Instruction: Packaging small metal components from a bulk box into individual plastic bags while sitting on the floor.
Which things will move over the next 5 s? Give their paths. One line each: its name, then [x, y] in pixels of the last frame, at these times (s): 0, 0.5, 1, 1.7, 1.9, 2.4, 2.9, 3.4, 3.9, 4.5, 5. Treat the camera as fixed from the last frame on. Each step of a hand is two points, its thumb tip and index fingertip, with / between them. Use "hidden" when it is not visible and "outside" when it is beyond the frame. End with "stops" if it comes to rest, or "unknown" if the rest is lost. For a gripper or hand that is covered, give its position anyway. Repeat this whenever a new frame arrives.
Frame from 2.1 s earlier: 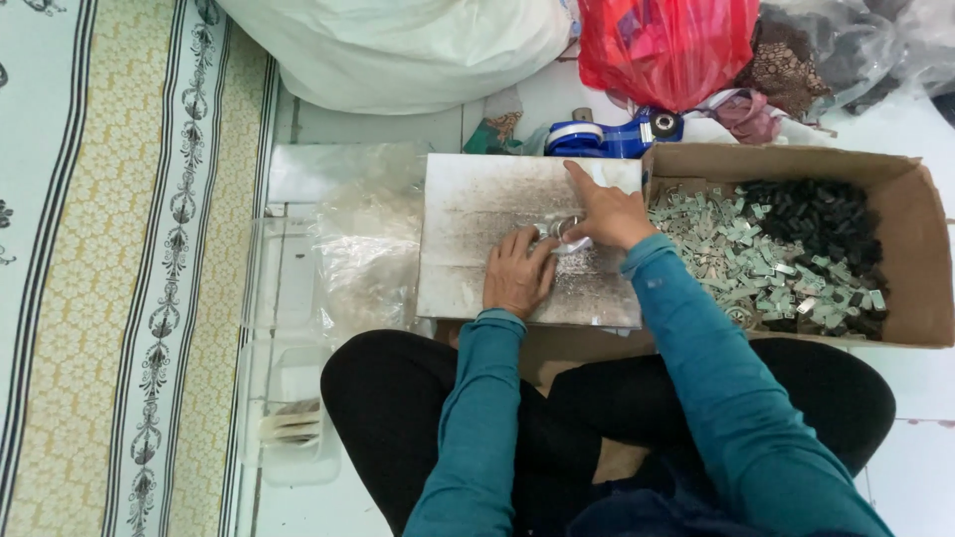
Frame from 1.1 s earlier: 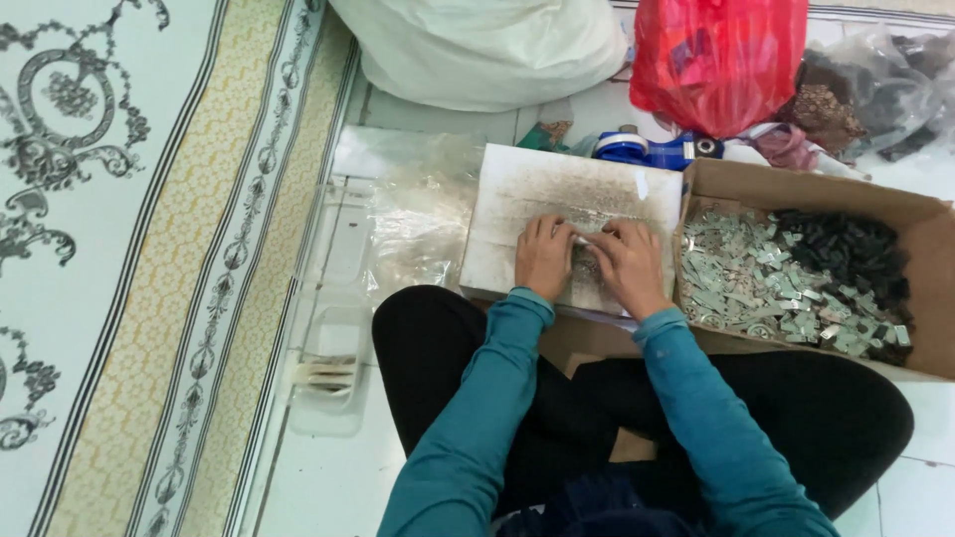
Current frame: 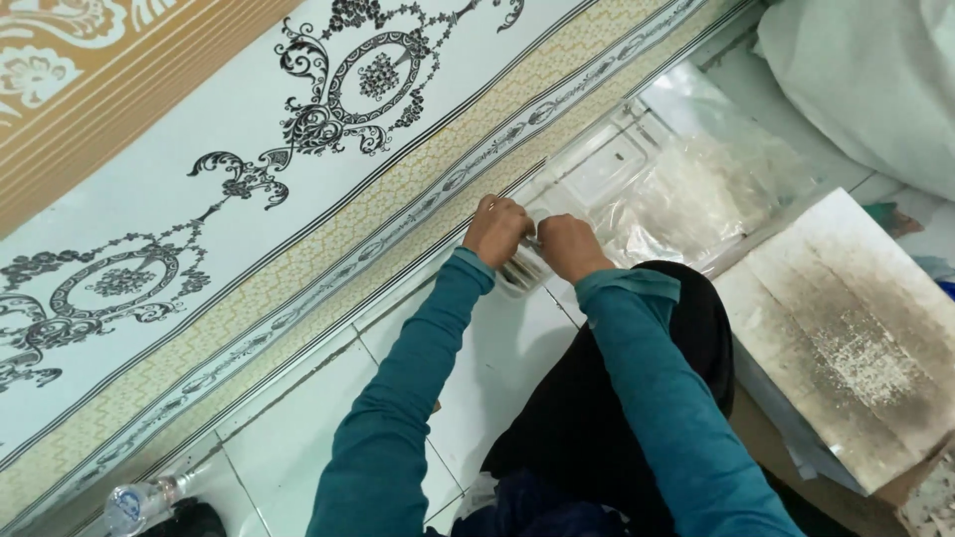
green patterned cloth rag: [891, 218] [891, 218] [891, 218] [891, 218] [891, 218] [891, 218] [903, 211] outside [922, 435] [934, 427] [887, 387]
left hand: [522, 229]/[527, 235] [509, 245]/[516, 246] [743, 242]/[782, 228] [842, 404]/[862, 410] [867, 401]/[894, 407] [928, 264]/[867, 249] [890, 235]/[878, 211] [944, 519]/outside [917, 405]/[925, 409] [875, 417]/[888, 410] [831, 362]/[838, 355]
right hand: [547, 243]/[543, 242] [545, 257]/[546, 267] [764, 248]/[763, 235] [921, 459]/[910, 437] [918, 458]/[908, 432] [875, 413]/[874, 396] [862, 406]/[862, 391] outside [881, 425]/[903, 383] [925, 433]/[927, 394] [900, 434]/[853, 383]

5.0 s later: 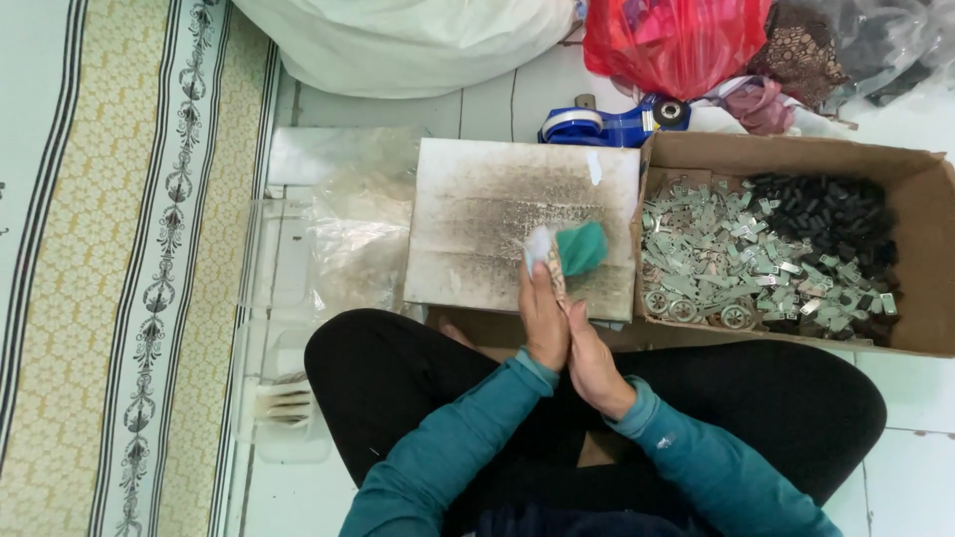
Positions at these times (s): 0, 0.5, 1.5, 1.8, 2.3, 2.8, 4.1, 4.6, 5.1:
green patterned cloth rag: [564, 254] [543, 221] [533, 151] [528, 148] [503, 113] stops
round metal ring component: hidden hidden hidden hidden hidden hidden [661, 250] [640, 233] [558, 206]
left hand: [529, 265]/[535, 251] [524, 229]/[526, 207] [551, 216]/[551, 170] [529, 171]/[536, 168] [659, 199]/[675, 190] [648, 291]/[649, 286] [665, 258]/[674, 239] [630, 237]/[633, 227] [547, 209]/[546, 196]
right hand: [571, 298]/[538, 277] [531, 256]/[531, 245] [614, 192]/[607, 179] [744, 244]/[736, 228] [755, 249]/[749, 240] [679, 296]/[683, 304] [679, 256]/[675, 236] [659, 235]/[659, 218] [572, 204]/[566, 189]

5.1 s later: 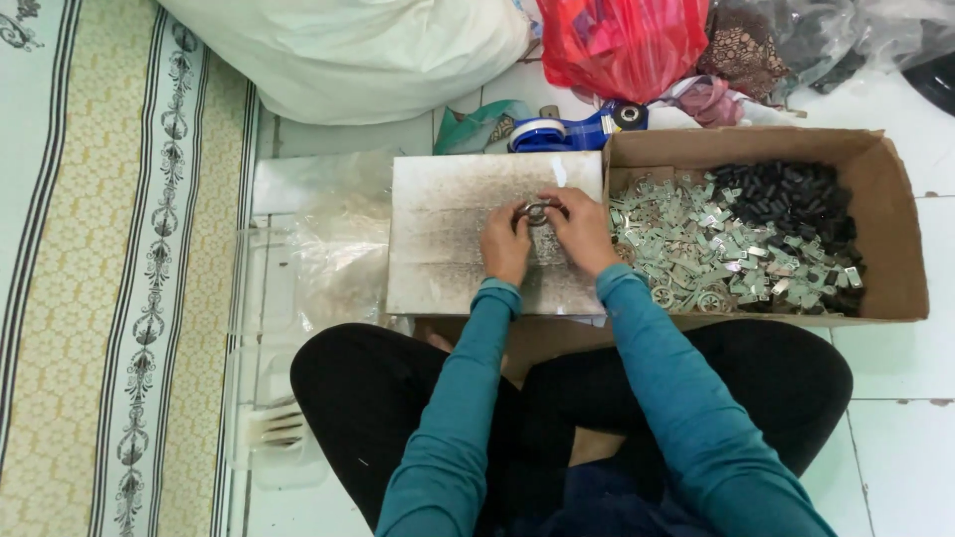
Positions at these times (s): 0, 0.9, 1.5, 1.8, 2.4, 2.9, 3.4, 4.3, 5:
round metal ring component: hidden hidden [636, 234] [621, 227] [550, 218] [559, 210] stops
left hand: [524, 216]/[522, 204] [630, 246]/[629, 254] [623, 229]/[628, 219] [615, 236]/[614, 226] [548, 230]/[535, 208] [627, 260]/[631, 258] [629, 258]/[632, 252] [535, 243]/[531, 217] [628, 264]/[630, 265]
right hand: [547, 208]/[538, 195] [635, 251]/[633, 243] [641, 241]/[646, 231] [631, 229]/[636, 216] [565, 206]/[568, 198] [643, 264]/[650, 258] [643, 258]/[643, 253] [544, 227]/[547, 215] [640, 259]/[640, 256]

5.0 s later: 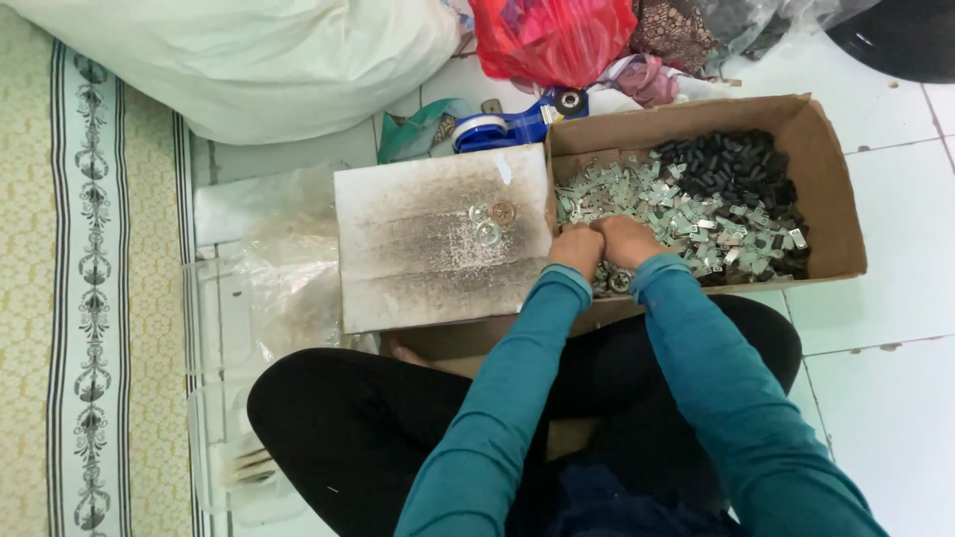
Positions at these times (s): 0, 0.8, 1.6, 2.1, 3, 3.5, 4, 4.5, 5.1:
round metal ring component: hidden hidden [602, 225] [603, 219] [525, 220] [517, 224] stops
round metal ring component: hidden hidden hidden hidden hidden hidden hidden [583, 216] [503, 236]
left hand: [585, 250]/[587, 250] [579, 238]/[577, 241] [583, 223]/[591, 221] [579, 222]/[590, 215] [511, 229]/[505, 228] [556, 224]/[562, 220] [573, 241]/[572, 243] [578, 226]/[578, 209] [490, 247]/[482, 233]
right hand: [593, 245]/[594, 242] [601, 244]/[594, 251] [613, 218]/[611, 214] [621, 215]/[614, 207] [529, 212]/[525, 206] [588, 215]/[592, 210] [595, 240]/[587, 222] [592, 222]/[596, 214] [507, 233]/[505, 223]

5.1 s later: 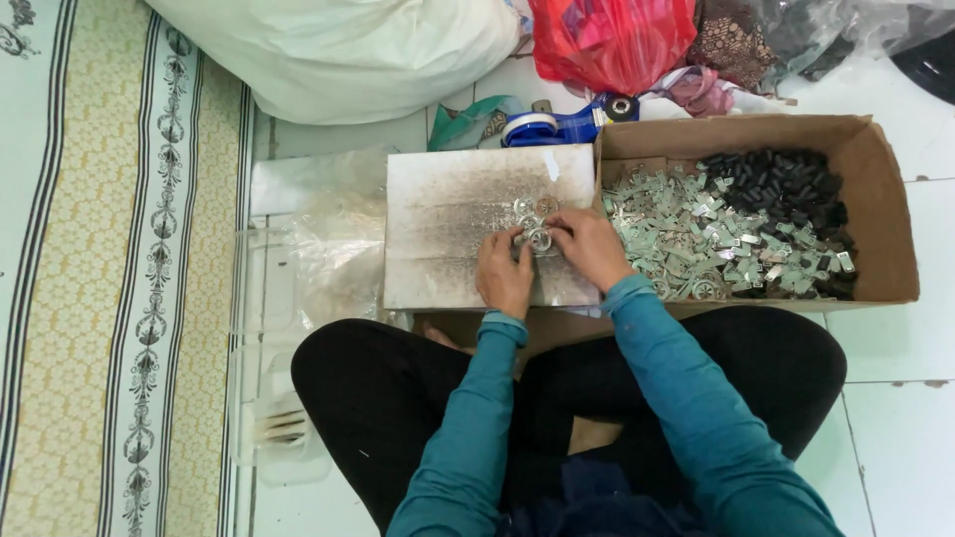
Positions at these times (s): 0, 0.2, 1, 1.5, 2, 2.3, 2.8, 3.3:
round metal ring component: hidden hidden hidden [611, 225] [535, 196] stops
left hand: [529, 246]/[522, 232] [556, 239]/[558, 225] [612, 238]/[612, 241] [612, 214]/[613, 210] [522, 201]/[518, 189] [574, 208]/[579, 194] [670, 283]/[669, 263] [643, 274]/[641, 262]
right hand: [547, 234]/[546, 224] [602, 217]/[601, 212] [631, 251]/[628, 253] [622, 212]/[623, 207] [546, 192]/[539, 183] [619, 191]/[614, 185] [724, 305]/[729, 293] [707, 288]/[709, 279]

